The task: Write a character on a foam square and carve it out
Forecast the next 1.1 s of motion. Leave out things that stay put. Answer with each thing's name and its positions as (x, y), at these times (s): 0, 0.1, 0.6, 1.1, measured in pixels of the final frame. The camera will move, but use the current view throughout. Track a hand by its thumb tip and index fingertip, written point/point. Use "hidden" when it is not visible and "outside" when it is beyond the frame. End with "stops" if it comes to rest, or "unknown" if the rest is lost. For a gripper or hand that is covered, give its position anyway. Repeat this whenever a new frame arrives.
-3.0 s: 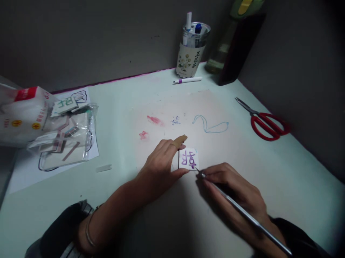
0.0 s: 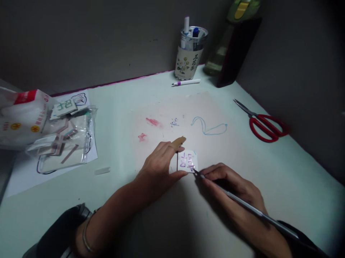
white foam square with purple character: (187, 161) (187, 161) (187, 161) (192, 167)
silver craft knife: (245, 204) (246, 203) (246, 195) (249, 190)
left hand: (186, 172)/(183, 139) (186, 171)/(184, 138) (187, 170)/(185, 139) (192, 176)/(190, 141)
right hand: (205, 180)/(206, 184) (206, 178)/(206, 184) (206, 173)/(206, 178) (210, 166)/(211, 169)

